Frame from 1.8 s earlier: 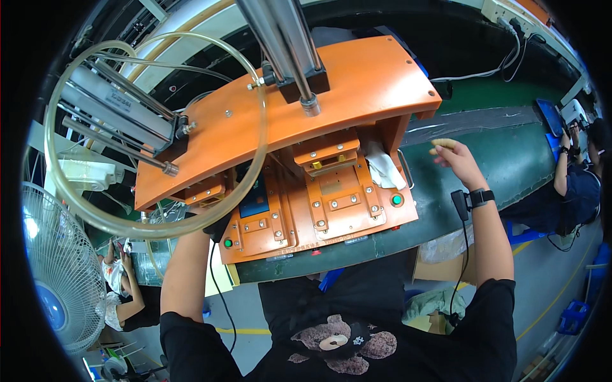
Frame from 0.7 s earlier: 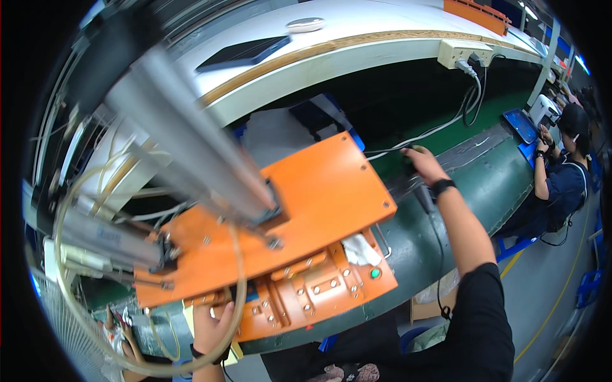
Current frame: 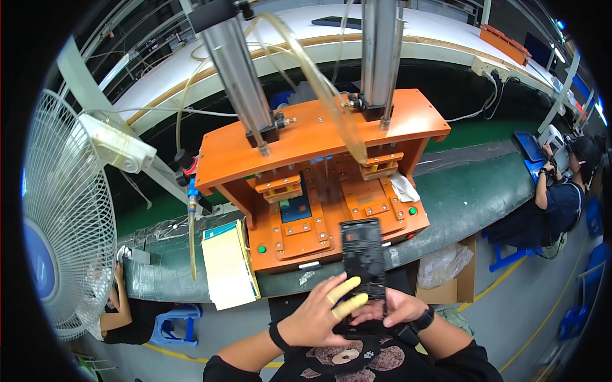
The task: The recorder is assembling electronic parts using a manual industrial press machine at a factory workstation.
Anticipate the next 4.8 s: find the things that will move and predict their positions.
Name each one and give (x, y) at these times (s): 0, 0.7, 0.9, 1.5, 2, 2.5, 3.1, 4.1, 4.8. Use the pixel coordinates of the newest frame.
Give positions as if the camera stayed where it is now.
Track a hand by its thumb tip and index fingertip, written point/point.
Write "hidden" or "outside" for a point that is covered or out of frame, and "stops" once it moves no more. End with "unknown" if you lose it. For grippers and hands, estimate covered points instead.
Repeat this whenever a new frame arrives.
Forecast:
black plastic device housing: (363, 269) (293, 224) (296, 221) (290, 224) stops
pale yellow backing sheet: (228, 269) (228, 269) (228, 269) (228, 269) (228, 269) (225, 268) (261, 301) hidden hidden
left hand: (354, 337)/(363, 297) (290, 248)/(295, 213) (291, 246)/(297, 212) (280, 264)/(272, 220) (277, 285)/(266, 254) (251, 303)/(246, 292) (308, 344)/(303, 334) (257, 300)/(240, 284) (258, 300)/(249, 293)
right hand: (387, 321)/(357, 288) (371, 290)/(349, 279) (373, 295)/(356, 282) (353, 300)/(338, 287) (336, 297)/(323, 285) (322, 301)/(310, 290) (287, 306)/(281, 303) (426, 299)/(426, 294) (268, 300)/(261, 287)

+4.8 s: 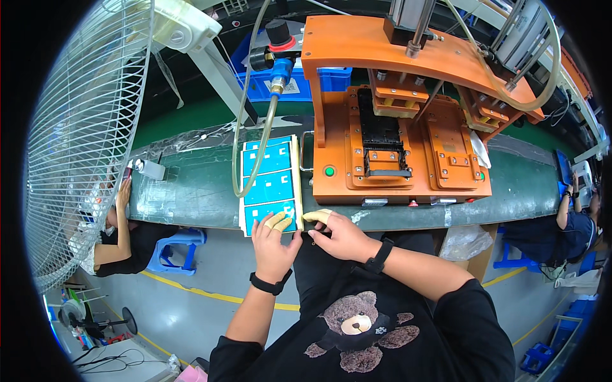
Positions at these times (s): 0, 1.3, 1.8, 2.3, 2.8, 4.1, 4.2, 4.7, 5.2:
black plastic device housing: (383, 143) (425, 151) (505, 157) hidden hidden hidden hidden hidden hidden
black plastic device housing: hidden hidden hidden hidden hidden (513, 215) (493, 224) (436, 227) (381, 146)
blue adhesive film with cutouts: (270, 216) (360, 205) (388, 135) (388, 135) (388, 135) (388, 135) (388, 135) (388, 135) hidden
left hand: (297, 233)/(290, 224) (329, 190)/(329, 187) (336, 123)/(335, 113) (316, 119)/(315, 108) (329, 110)/(326, 99) (386, 244)/(401, 208) (397, 279)/(424, 241) (389, 277)/(420, 241) (366, 170)/(376, 138)
right hand: (313, 235)/(307, 219) (459, 182)/(462, 169) (520, 183)/(515, 179) (482, 107)/(491, 106) (475, 98)/(487, 100) (493, 252)/(484, 226) (477, 265)/(464, 233) (435, 267)/(403, 241) (428, 244)/(414, 232)

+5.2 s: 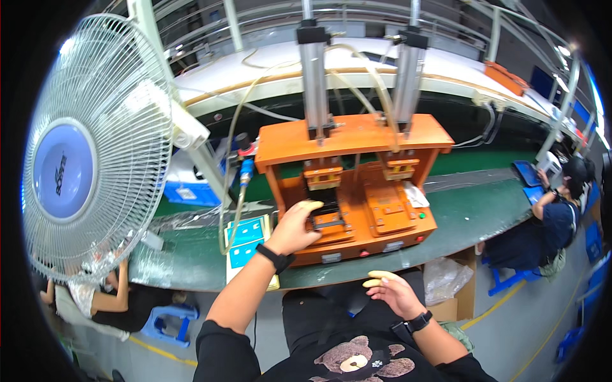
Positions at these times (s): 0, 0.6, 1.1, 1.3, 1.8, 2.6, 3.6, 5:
blue plastic crate with white liners: (196, 180) (196, 180) (196, 180) (196, 180) (198, 168) (181, 178) (187, 165) (187, 165)
left hand: (320, 230)/(322, 205) (328, 237)/(328, 208) (263, 297)/(269, 278) (203, 250)/(203, 249) (210, 191)/(199, 184) (199, 189)/(183, 183) (327, 240)/(322, 214) (270, 262)/(258, 252)
right hand: (384, 280)/(372, 274) (367, 276)/(357, 270) (357, 271)/(352, 270) (356, 276)/(353, 276) (360, 277)/(357, 276) (361, 276)/(358, 274) (348, 278)/(345, 273) (321, 298)/(314, 287)

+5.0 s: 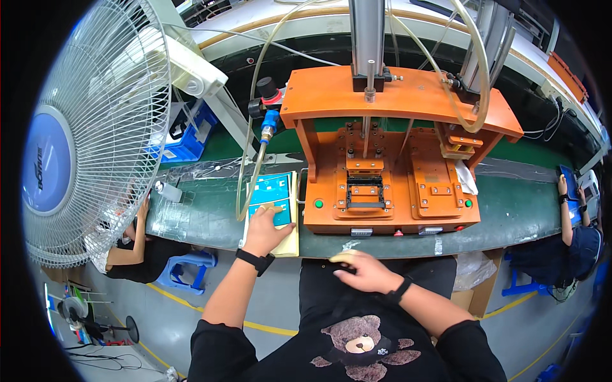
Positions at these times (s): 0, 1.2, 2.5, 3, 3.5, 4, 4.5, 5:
blue adhesive film with cutouts: (272, 212) (288, 298) (364, 164) stops
left hand: (290, 225)/(279, 212) (262, 278)/(264, 260) (330, 149)/(329, 132) unknown
right hand: (340, 274)/(335, 260) (372, 206)/(370, 194) (478, 152)/(473, 150) (485, 233)/(480, 231) (478, 231)/(475, 229) (479, 230)/(477, 228) stops

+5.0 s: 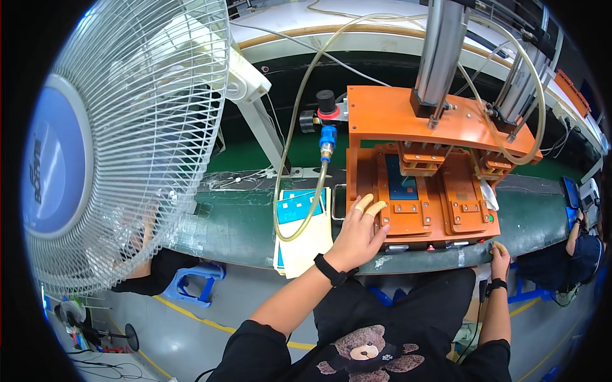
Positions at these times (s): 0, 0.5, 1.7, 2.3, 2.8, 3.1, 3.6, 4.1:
left hand: (386, 227)/(382, 204) (393, 208)/(389, 194) (381, 218)/(378, 202) (378, 219)/(375, 202) (380, 219)/(378, 204) stops
right hand: (494, 247)/(493, 244) (493, 234)/(489, 234) (483, 242)/(481, 237) stops

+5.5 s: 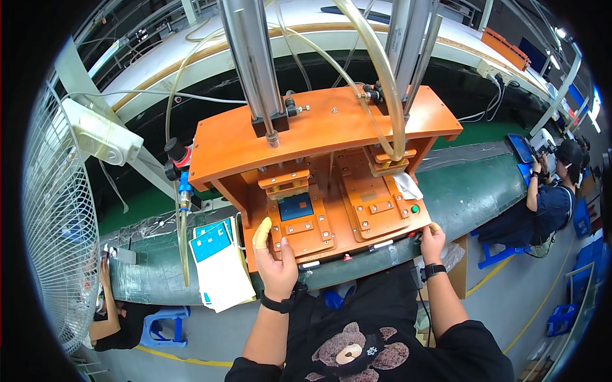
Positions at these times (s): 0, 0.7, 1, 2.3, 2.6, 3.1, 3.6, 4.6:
left hand: (283, 241)/(269, 223) (284, 241)/(264, 223) (285, 241)/(275, 223) (288, 244)/(272, 225) (310, 253)/(275, 216) stops

